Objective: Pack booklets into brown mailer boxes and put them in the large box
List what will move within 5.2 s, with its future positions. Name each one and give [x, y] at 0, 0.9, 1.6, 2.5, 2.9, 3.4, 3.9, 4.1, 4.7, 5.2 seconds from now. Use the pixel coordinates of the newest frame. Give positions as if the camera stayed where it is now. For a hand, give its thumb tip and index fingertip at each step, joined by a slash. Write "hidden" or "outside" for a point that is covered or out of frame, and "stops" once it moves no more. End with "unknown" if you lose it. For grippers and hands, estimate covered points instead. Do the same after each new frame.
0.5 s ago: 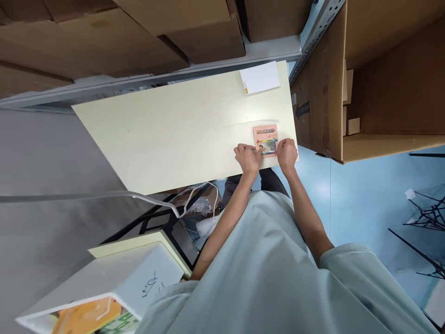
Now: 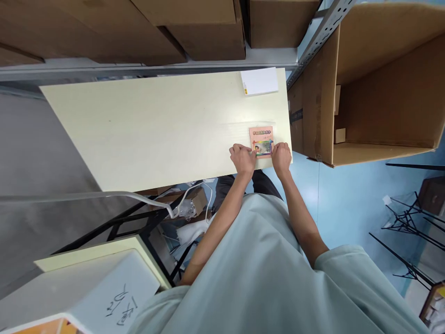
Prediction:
pink booklet: [261, 142] [234, 145] [234, 144] [230, 144] stops
translucent white wrapping sleeve: [253, 141] [236, 148] [235, 146] [229, 146] stops
yellow and black utility knife: hidden hidden outside outside outside [241, 150] [248, 148] [251, 136] [230, 138] [230, 139]
left hand: [255, 151]/[252, 151] [224, 144]/[224, 147] [220, 145]/[219, 144] unknown
right hand: [277, 146]/[274, 148] [239, 154]/[239, 148] [243, 154]/[244, 144] unknown

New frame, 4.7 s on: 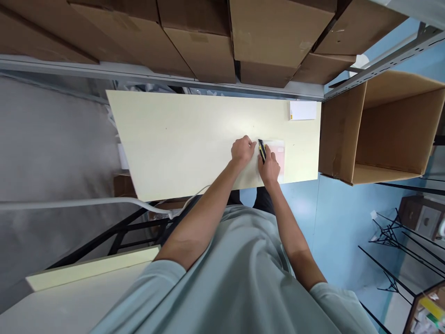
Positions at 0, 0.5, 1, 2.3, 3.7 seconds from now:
yellow and black utility knife: [262, 151] [262, 152] [263, 158] [279, 173] outside
left hand: [254, 143]/[252, 146] [255, 142]/[252, 146] [255, 140]/[251, 142] [257, 135]/[257, 144] [273, 166]/[264, 163]
right hand: [260, 155]/[265, 145] [264, 158]/[264, 148] [266, 164]/[264, 154] [284, 180]/[280, 166] [295, 161]/[293, 157]

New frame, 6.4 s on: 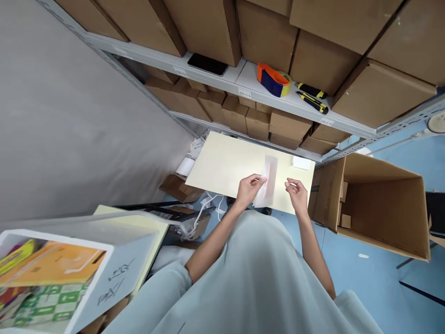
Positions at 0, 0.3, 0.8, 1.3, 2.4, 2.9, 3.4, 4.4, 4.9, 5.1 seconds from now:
pink booklet: [268, 180] [245, 162] [212, 160] [204, 156] [221, 167] [207, 161] [212, 151] stops
translucent white wrapping sleeve: [267, 182] [245, 163] [211, 162] [203, 158] [221, 169] [207, 163] [212, 152] stops
left hand: [268, 178]/[265, 181] [249, 173]/[252, 178] [201, 156]/[205, 149] [189, 149]/[202, 153] [211, 166]/[216, 164] [199, 161]/[201, 159] [203, 152]/[207, 148] [169, 173]/[173, 171] outside/[24, 325] outside
right hand: [285, 183]/[285, 183] [243, 173]/[250, 174] [214, 155]/[221, 167] [207, 155]/[216, 159] [227, 164]/[233, 169] unknown

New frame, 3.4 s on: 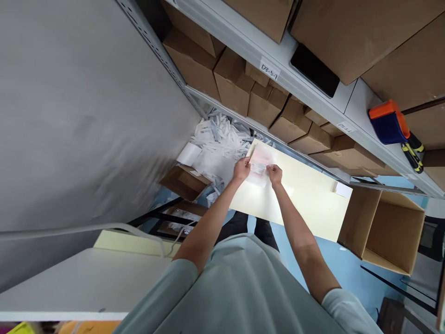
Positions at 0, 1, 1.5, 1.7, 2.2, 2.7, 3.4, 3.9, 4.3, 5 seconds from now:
small brown mailer box with white label: hidden hidden outside outside outside outside outside [307, 290] [320, 237] [321, 209]
left hand: [249, 165]/[253, 159] [250, 218]/[251, 213] outside outside outside outside outside outside/[268, 331] [296, 255]/[291, 241] [307, 208]/[303, 206]
right hand: [266, 165]/[269, 170] [269, 215]/[268, 205] outside outside outside outside outside [352, 304]/[344, 278] [355, 265]/[350, 253] [345, 226]/[335, 221]

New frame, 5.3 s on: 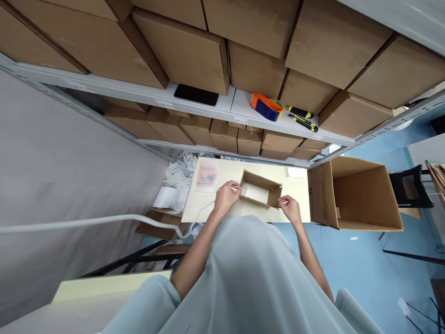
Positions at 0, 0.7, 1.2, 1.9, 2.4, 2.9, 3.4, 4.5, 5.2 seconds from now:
orange and blue tape dispenser: [268, 108] [268, 108] [268, 108] [268, 108] [268, 108] [268, 108] [268, 108] [262, 104] [263, 140]
left hand: [240, 188]/[239, 187] [242, 202]/[244, 200] [243, 204]/[244, 195] [252, 207]/[251, 200] [246, 198]/[241, 185] [247, 194]/[249, 190] [250, 192]/[251, 191] [258, 120]/[263, 120] [247, 163]/[251, 162]
right hand: [280, 200]/[281, 201] [280, 197]/[278, 198] [280, 198]/[277, 197] [278, 200]/[276, 193] [280, 197]/[283, 187] [282, 195]/[279, 193] [284, 191]/[286, 192] [268, 111]/[268, 106] [262, 151]/[262, 148]

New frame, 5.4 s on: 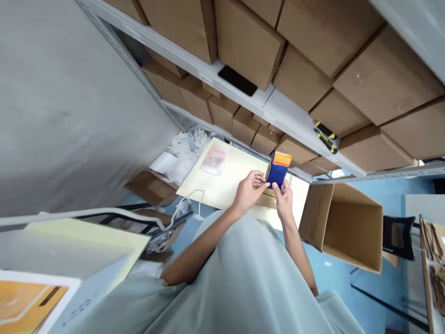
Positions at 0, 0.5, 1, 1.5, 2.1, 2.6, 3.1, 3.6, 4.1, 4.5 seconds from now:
small brown mailer box with white label: [268, 196] [268, 196] [268, 196] [268, 196] [268, 196] [268, 196] [268, 196] [268, 196] [258, 192] [262, 193]
orange and blue tape dispenser: [278, 170] [282, 189] [280, 202] [287, 211] [288, 220] [310, 248] [297, 258] [258, 234] [278, 199] [279, 197]
left hand: [268, 182]/[266, 178] [269, 195]/[270, 186] [268, 203]/[276, 195] [266, 217]/[276, 216] [278, 217]/[283, 221] [307, 236]/[309, 244] [298, 240]/[296, 243] [245, 214]/[243, 218] [239, 185]/[237, 187] [246, 186]/[243, 187]
right hand: [273, 182]/[272, 176] [273, 200]/[272, 191] [279, 213]/[277, 214] [284, 220]/[282, 222] [282, 233]/[284, 231] [296, 256]/[301, 254] [281, 270]/[292, 269] [258, 246]/[267, 246] [273, 205]/[284, 209] [275, 201]/[283, 205]

